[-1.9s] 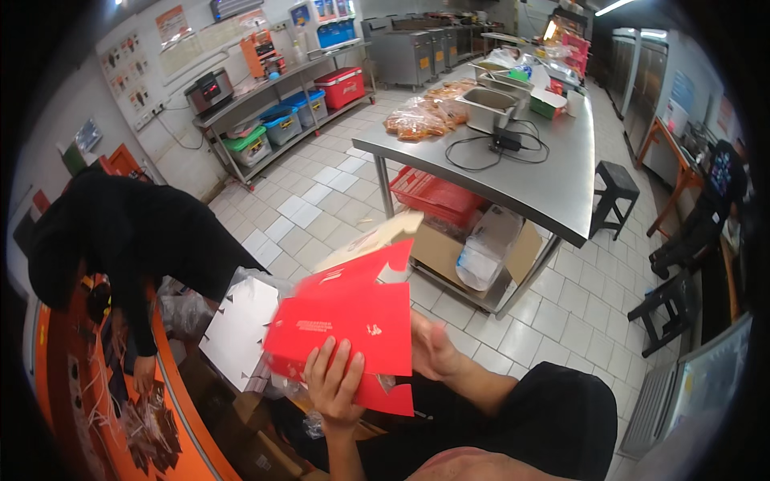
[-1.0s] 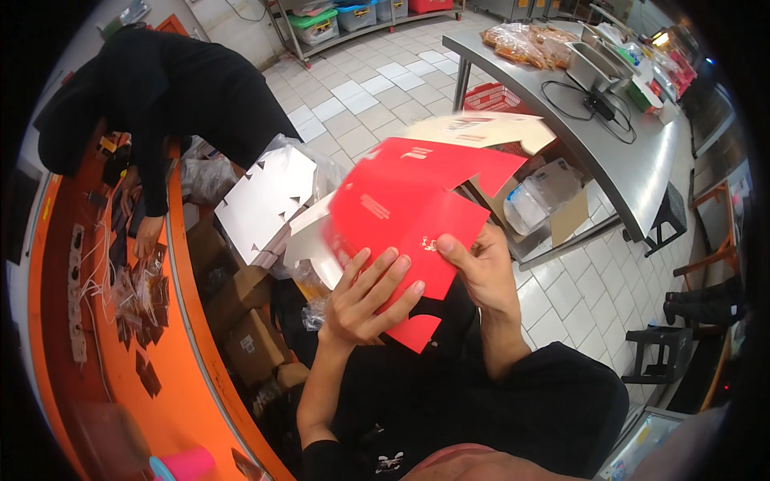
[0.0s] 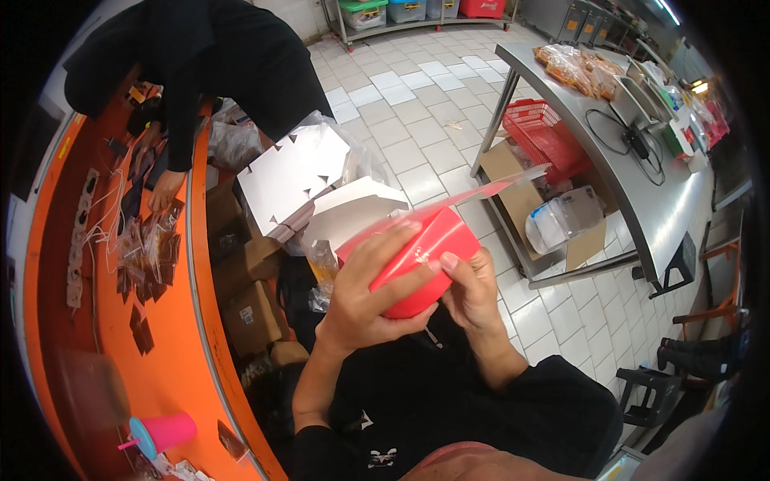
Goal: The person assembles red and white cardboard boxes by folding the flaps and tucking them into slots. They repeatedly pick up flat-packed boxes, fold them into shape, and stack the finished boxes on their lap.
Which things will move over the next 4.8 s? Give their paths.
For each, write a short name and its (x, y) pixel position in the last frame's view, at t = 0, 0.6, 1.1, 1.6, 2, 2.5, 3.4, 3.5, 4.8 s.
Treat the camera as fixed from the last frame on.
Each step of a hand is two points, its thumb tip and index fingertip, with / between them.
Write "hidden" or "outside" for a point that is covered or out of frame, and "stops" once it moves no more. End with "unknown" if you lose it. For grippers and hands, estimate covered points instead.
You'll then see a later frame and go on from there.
red and white cardboard food box: (415, 247) (418, 228) (438, 252) (385, 239) (353, 308) (319, 244) (377, 209) (377, 215) (386, 276)
left hand: (428, 300)/(432, 259) (431, 302)/(430, 283) (372, 270)/(323, 236) (316, 258)/(295, 244) (378, 288)/(373, 274) (345, 270)/(335, 249) (391, 396)/(405, 371) (391, 388)/(399, 360) (385, 288)/(363, 241)
right hand: (453, 253)/(433, 250) (451, 254)/(461, 204) (463, 223)/(458, 192) (414, 235)/(410, 217) (408, 265)/(390, 249) (384, 226)/(382, 228) (424, 196)/(414, 183) (425, 196)/(414, 184) (423, 290)/(421, 250)

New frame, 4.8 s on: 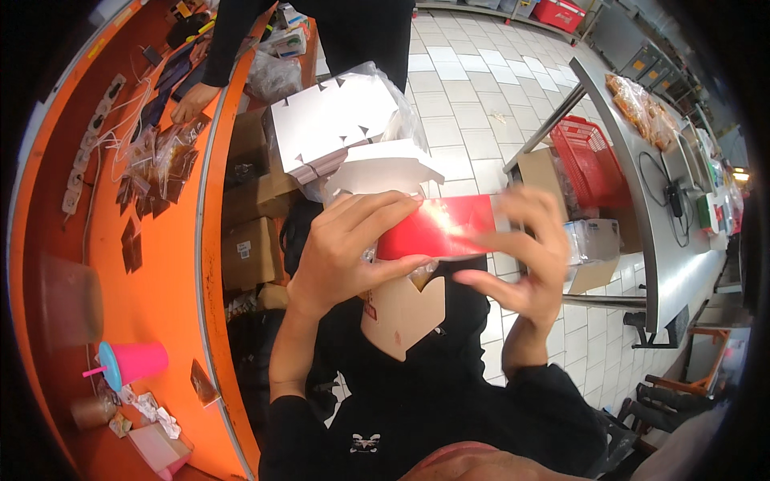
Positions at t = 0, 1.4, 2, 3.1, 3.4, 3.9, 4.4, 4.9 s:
red and white cardboard food box: (427, 247) (406, 329) (400, 302) (427, 240) (409, 223) (394, 189) (391, 200) (390, 196)
left hand: (420, 259)/(415, 203) (389, 323)/(391, 312) (370, 308)/(368, 294) (418, 313)/(375, 227) (407, 276)/(358, 210) (374, 243)/(350, 188) (372, 244)/(357, 203) (366, 240)/(359, 218)
right hand: (461, 272)/(473, 230) (423, 317)/(419, 303) (431, 286)/(428, 276) (472, 213)/(458, 217) (468, 270)/(463, 205) (433, 235)/(434, 175) (428, 234)/(427, 185) (426, 230)/(426, 201)

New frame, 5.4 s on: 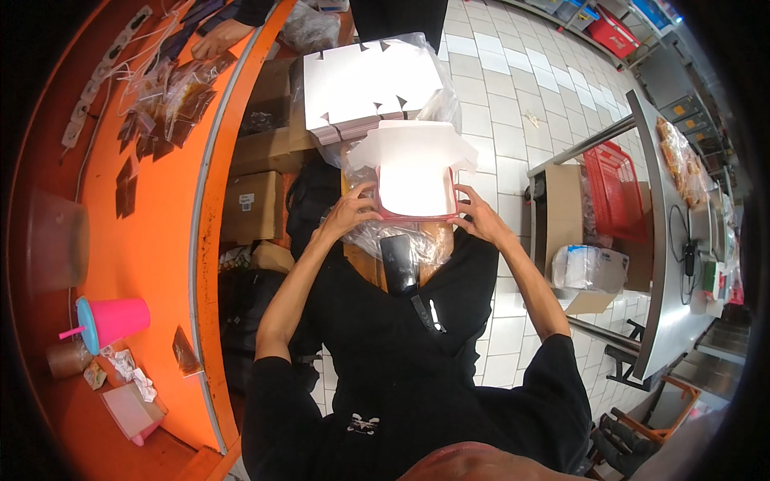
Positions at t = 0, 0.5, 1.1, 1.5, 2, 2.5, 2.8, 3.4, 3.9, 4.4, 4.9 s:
left hand: (380, 219)/(374, 209) (381, 219)/(376, 213) (386, 222)/(380, 191) (388, 221)/(379, 188) (393, 219)/(386, 190) (385, 215)/(378, 206) (385, 216)/(376, 207) (382, 215)/(379, 207) (380, 215)/(375, 206) stops
right hand: (452, 223)/(447, 208) (450, 223)/(449, 212) (450, 224)/(455, 213) (461, 205)/(462, 207) (463, 206)/(468, 207) (456, 229)/(461, 212) (456, 228)/(459, 213) (453, 229)/(453, 217) (450, 229)/(456, 221) (449, 227)/(457, 219) (438, 218)/(454, 207)

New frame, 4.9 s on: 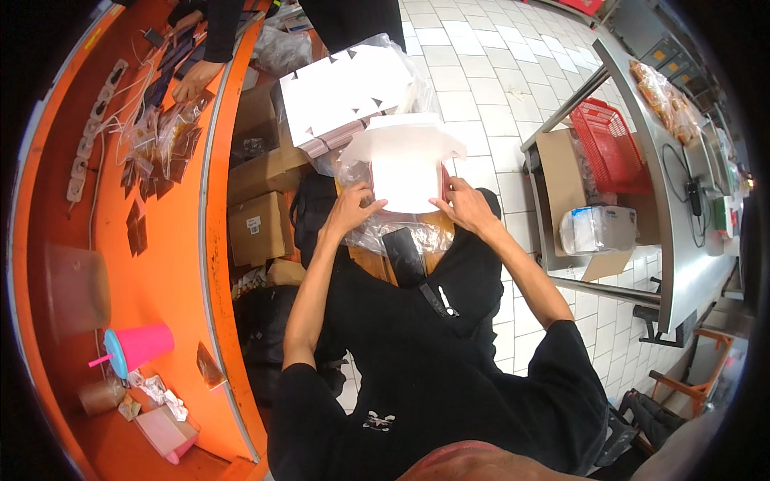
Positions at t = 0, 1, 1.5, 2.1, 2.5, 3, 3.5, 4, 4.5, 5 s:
red and white cardboard food box: (405, 171) (390, 167) stops
red and white cardboard food box: (345, 91) (345, 91) (345, 91) (344, 84) (321, 190) (427, 220) (426, 232) (484, 240) (475, 233) (452, 223)
left hand: (384, 206)/(369, 203) (371, 207)/(349, 189) (366, 220)/(364, 216) (372, 221)/(371, 215) (287, 232)/(308, 207) (402, 271)/(404, 253) (445, 295)/(447, 265) (462, 294)/(462, 265) (469, 292)/(466, 267) (456, 290)/(453, 268)
right hand: (432, 205)/(446, 193) (447, 158)/(453, 162) (347, 128)/(328, 105) (347, 109)/(338, 107) (363, 238)/(348, 224) (412, 284)/(406, 266) (513, 255)/(487, 228) (509, 238)/(493, 223) (507, 229)/(497, 218) (475, 232)/(466, 222)

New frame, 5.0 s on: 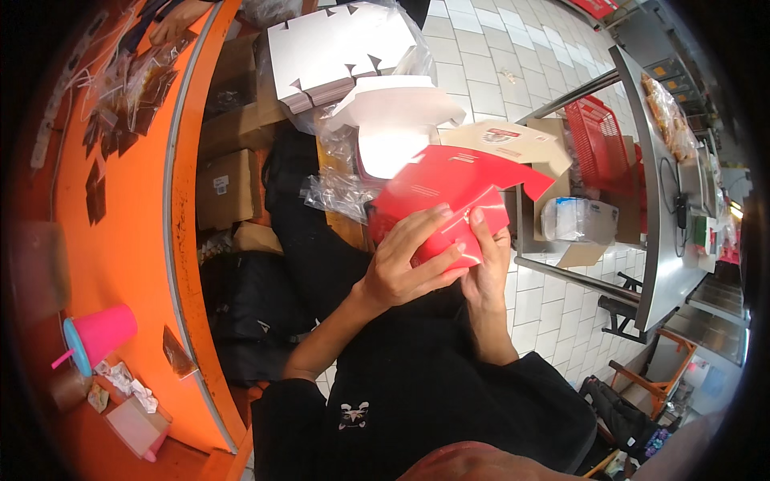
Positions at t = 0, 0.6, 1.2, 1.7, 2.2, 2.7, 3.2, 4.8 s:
red and white cardboard food box: (457, 198) (449, 204) (458, 198) (498, 169) (457, 198) (443, 205) (433, 166) (415, 172)
left hand: (454, 270)/(457, 248) (450, 261)/(458, 224) (444, 257)/(424, 193) (428, 249)/(417, 199) (445, 236)/(444, 206) (430, 256)/(446, 234) (414, 235)/(429, 218) (364, 187)/(338, 155)
right hand: (481, 211)/(472, 199) (457, 236)/(459, 206) (446, 230)/(442, 200) (437, 241)/(429, 210) (464, 207)/(462, 192) (509, 207)/(477, 177) (482, 180)/(488, 173) (457, 173)/(462, 153)

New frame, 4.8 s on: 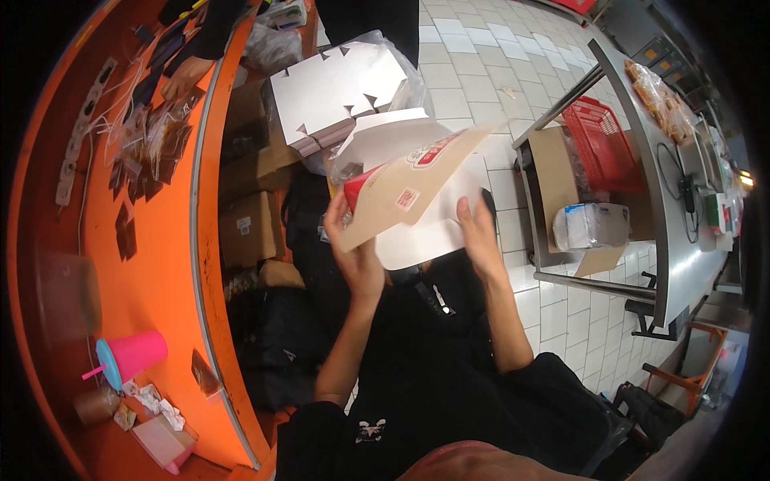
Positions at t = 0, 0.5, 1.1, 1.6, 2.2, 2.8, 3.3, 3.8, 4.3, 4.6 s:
red and white cardboard food box: (415, 202) (430, 198) (387, 227) (391, 191) (446, 176) (453, 199) (444, 208) (437, 237) (472, 254) (487, 277)
left hand: (365, 220)/(341, 193) (387, 237)/(372, 225) (400, 225)/(400, 213) (403, 221)/(400, 195) (410, 318)/(432, 299) (432, 248)/(415, 213) (425, 243)/(406, 201) (358, 200)/(362, 183) (422, 256)/(423, 226) (448, 271)/(460, 251)
right hand: (454, 198)/(460, 178) (465, 204)/(469, 205) (504, 170)/(496, 172) (450, 185)/(463, 199) (468, 177)/(462, 171) (469, 210)/(434, 214) (462, 222)/(442, 235) (464, 202)/(459, 181) (499, 231)/(505, 206) (506, 263)/(517, 245)

